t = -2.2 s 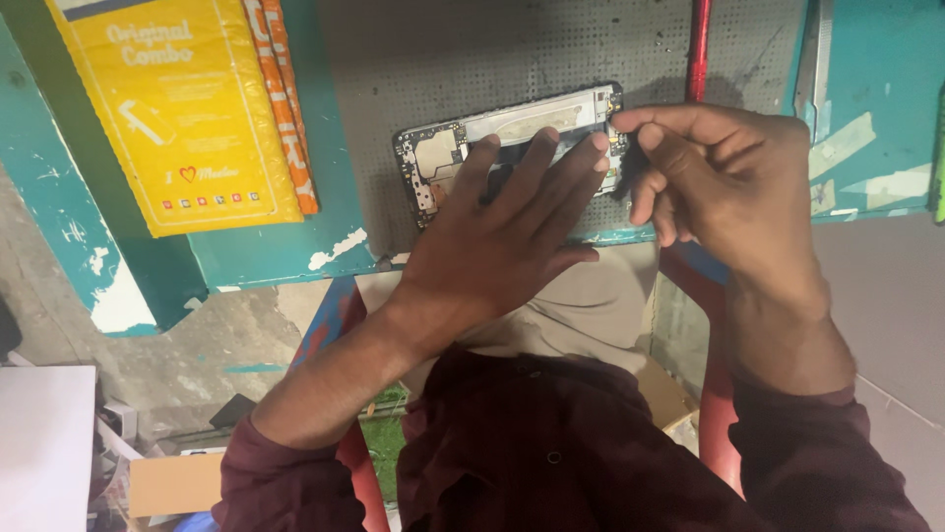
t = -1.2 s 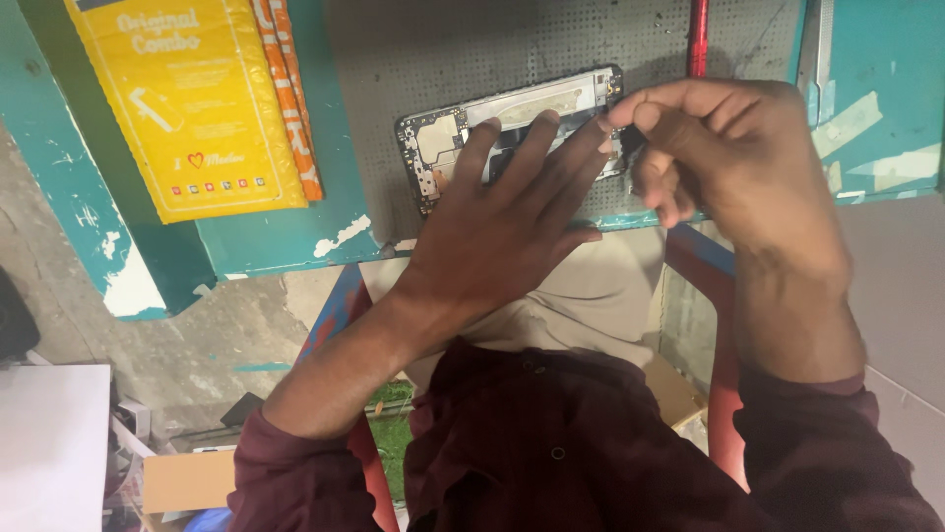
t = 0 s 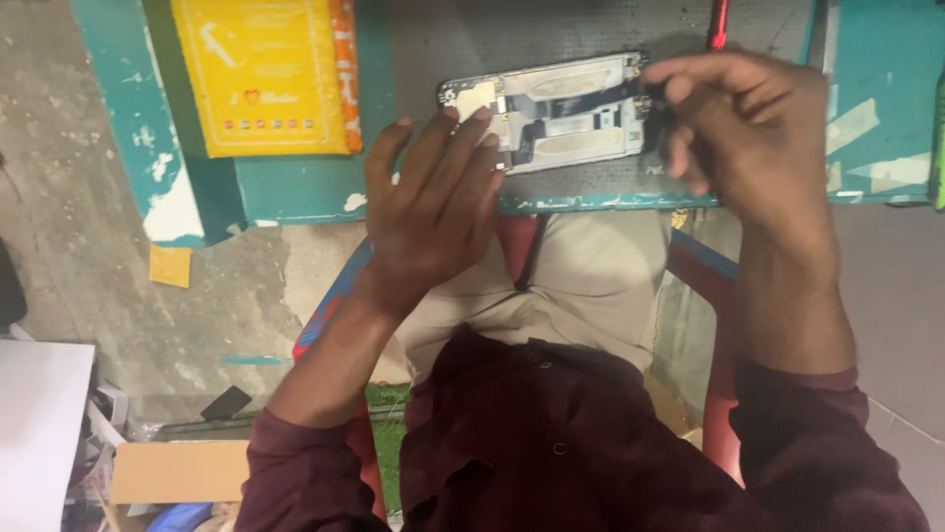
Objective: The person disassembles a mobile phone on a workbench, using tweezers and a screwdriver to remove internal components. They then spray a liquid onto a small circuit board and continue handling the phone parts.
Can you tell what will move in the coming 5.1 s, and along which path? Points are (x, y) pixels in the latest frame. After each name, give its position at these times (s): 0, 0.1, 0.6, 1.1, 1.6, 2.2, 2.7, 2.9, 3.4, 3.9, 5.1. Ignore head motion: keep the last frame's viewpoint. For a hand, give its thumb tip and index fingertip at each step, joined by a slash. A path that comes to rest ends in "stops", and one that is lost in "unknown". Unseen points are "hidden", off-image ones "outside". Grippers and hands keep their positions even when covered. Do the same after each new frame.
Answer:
opened mobile phone: (543, 115) (543, 119) (551, 121) (545, 115) (545, 114) (540, 111) (540, 107) (548, 107) (569, 281) (553, 184) (534, 51)
left hand: (491, 170)/(489, 141) (494, 173)/(492, 145) (506, 168)/(501, 136) (501, 168)/(492, 138) (499, 164)/(492, 136) (499, 155)/(488, 132) (498, 150)/(487, 127) (503, 159)/(493, 137) (533, 304)/(526, 286) (512, 213)/(507, 195) (498, 104)/(488, 76)
right hand: (669, 82)/(650, 73) (658, 82)/(645, 65) (537, 103)/(513, 80) (526, 75)/(504, 75) (503, 68)/(497, 69) (503, 65)/(494, 60) (525, 49)/(509, 53) (542, 69)/(520, 79) (540, 262)/(539, 257) (545, 159)/(510, 156) (535, 30)/(522, 22)

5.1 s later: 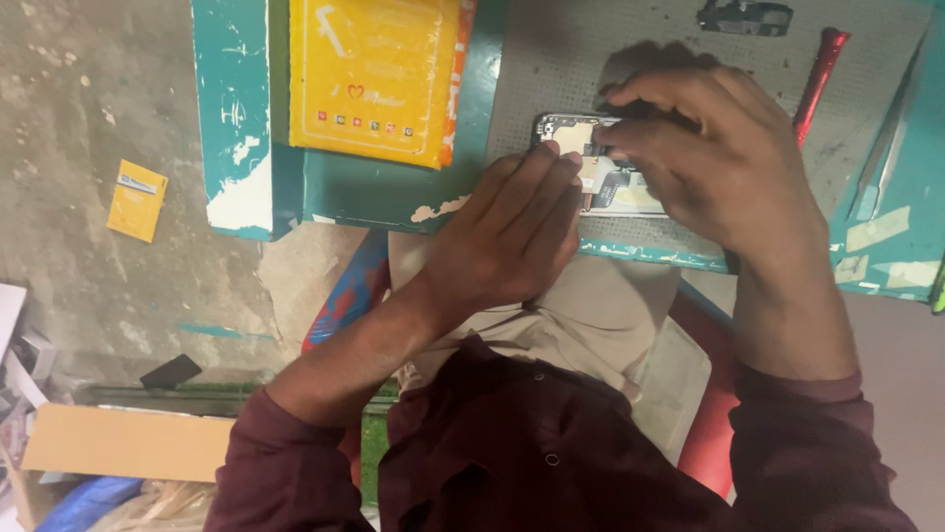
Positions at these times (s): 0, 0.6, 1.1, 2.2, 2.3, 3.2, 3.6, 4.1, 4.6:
opened mobile phone: (620, 170) (625, 165) (620, 168) (631, 160) (633, 162) (634, 163) (636, 164) (637, 169) (646, 175)
black flex ribbon cable: (643, 164) (643, 164) (643, 164) (643, 164) (643, 164) (657, 160) (698, 100) (672, 80) (638, 54)
right hand: (621, 145)/(617, 141) (630, 152)/(650, 137) (828, 191)/(825, 165) (842, 175)/(814, 148) (849, 148)/(798, 140) (735, 161)/(757, 158) (785, 111)/(779, 129) (716, 70)/(711, 108) (664, 234)/(727, 145)

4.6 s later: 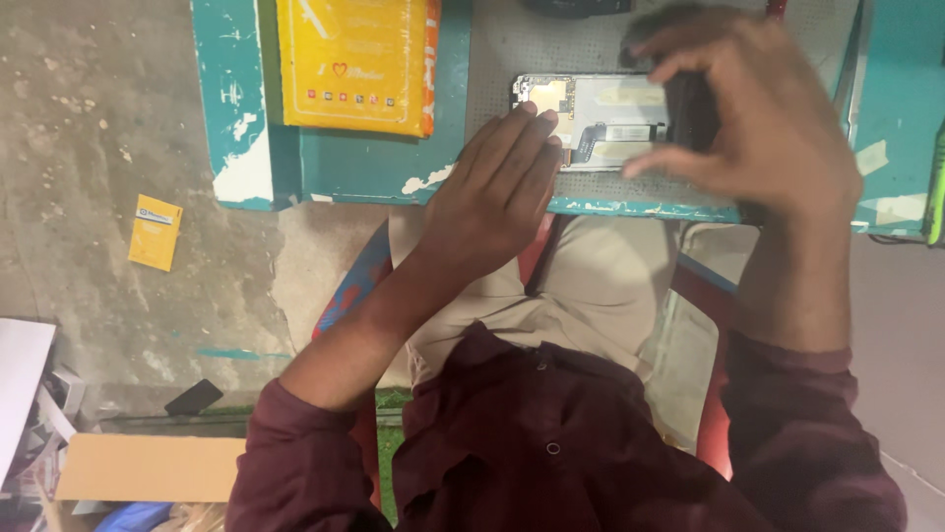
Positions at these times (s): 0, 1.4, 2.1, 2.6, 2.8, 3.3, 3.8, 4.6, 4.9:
opened mobile phone: (605, 123) (596, 105) (591, 105) (591, 106) (593, 106) (607, 117) (603, 115) (577, 108) (578, 117)
left hand: (551, 167)/(548, 142) (533, 156)/(538, 131) (541, 160)/(537, 129) (552, 162)/(536, 131) (552, 163)/(535, 132) (557, 168)/(546, 127) (551, 165)/(539, 127) (556, 180)/(530, 125) (555, 181)/(526, 129)
right hand: (632, 177)/(673, 79) (612, 180)/(681, 79) (618, 187)/(681, 76) (613, 189)/(678, 75) (620, 190)/(697, 72) (779, 112)/(774, 100) (758, 117)/(759, 101) (579, 150)/(575, 132) (594, 129)/(573, 123)

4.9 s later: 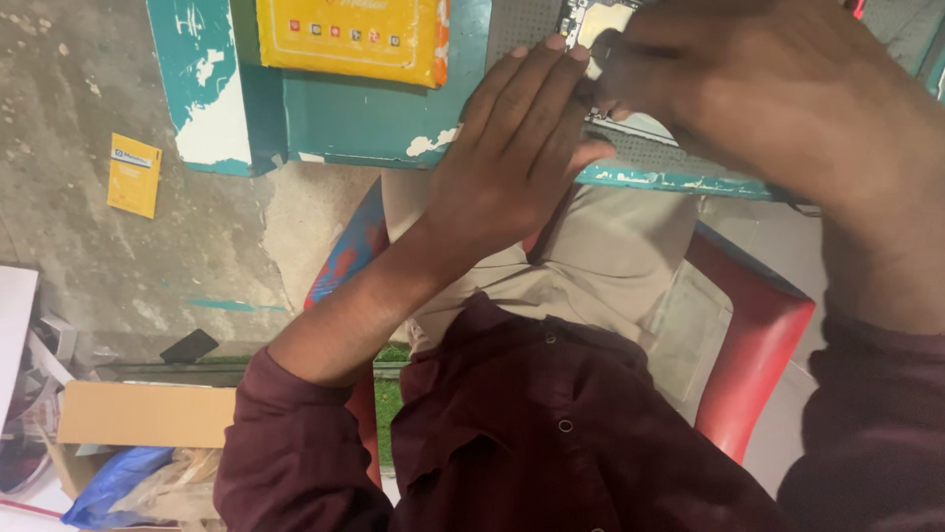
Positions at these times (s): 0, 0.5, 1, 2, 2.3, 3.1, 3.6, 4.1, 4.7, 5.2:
opened mobile phone: (638, 77) (649, 99) (651, 90) (655, 81) (655, 76) (654, 96) (658, 100) (663, 94) (676, 76) (668, 83)
metal tweezers: outside outside outside outside hidden hidden hidden outside (841, 200) (839, 199)
left hand: (601, 152)/(575, 89) (606, 157)/(580, 101) (609, 150)/(582, 91) (605, 154)/(584, 95) (601, 150)/(574, 96) (598, 162)/(595, 71) (600, 163)/(596, 57) (619, 164)/(591, 61) (619, 155)/(608, 43) (618, 159)/(597, 53)
right hand: (657, 92)/(632, 83) (631, 102)/(605, 80) (632, 95)/(604, 71) (766, 107)/(803, 94) (875, 85)/(904, 52) (899, 57)/(917, 38) outside outside (768, 220)/(793, 202) (759, 199)/(785, 208)

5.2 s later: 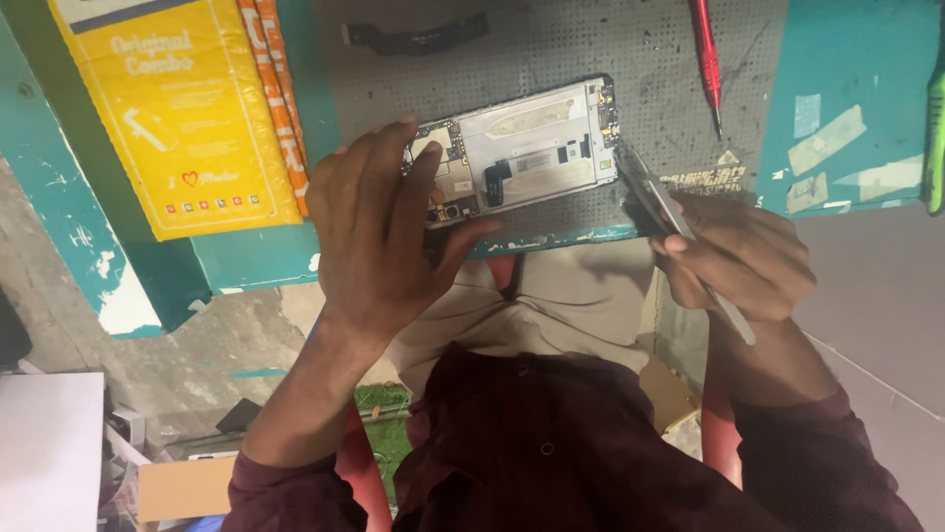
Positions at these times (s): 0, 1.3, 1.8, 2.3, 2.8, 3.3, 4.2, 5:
metal tweezers: (687, 244) (635, 231) (633, 226) (639, 229) (679, 217) (795, 206) (874, 78) (823, 42)
small circuit board: (607, 112) (606, 99) (610, 99) (612, 102) (630, 95) (626, 106) stops
right hand: (657, 224)/(671, 237) (619, 230)/(618, 229) (623, 227)/(617, 225) (622, 220)/(624, 221) (660, 210)/(671, 207) (778, 209)/(823, 175) (812, 135)/(897, 65) (810, 137)/(812, 87)

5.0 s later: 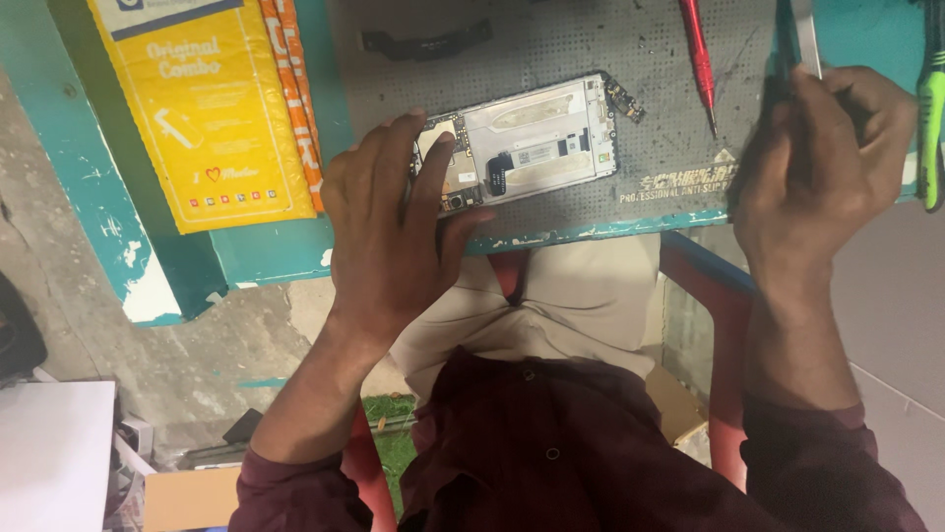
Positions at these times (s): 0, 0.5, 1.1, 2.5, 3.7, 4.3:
metal tweezers: (805, 37) (835, 40) (846, 62) stops
small circuit board: (625, 100) (625, 100) (625, 100) (594, 214) hidden hidden
red screwdriver: (698, 56) (698, 56) (698, 56) (698, 56) (698, 56) (622, 100)
left hand: (493, 210)/(445, 142) (487, 210)/(445, 140) (483, 203)/(438, 138) (565, 224)/(587, 221) (562, 226)/(571, 203) (561, 226)/(569, 203)
right hand: (800, 130)/(799, 83) (808, 98)/(819, 70) (699, 138)/(719, 106) (589, 211)/(607, 217) (744, 70)/(749, 90) (644, 128)/(666, 137)

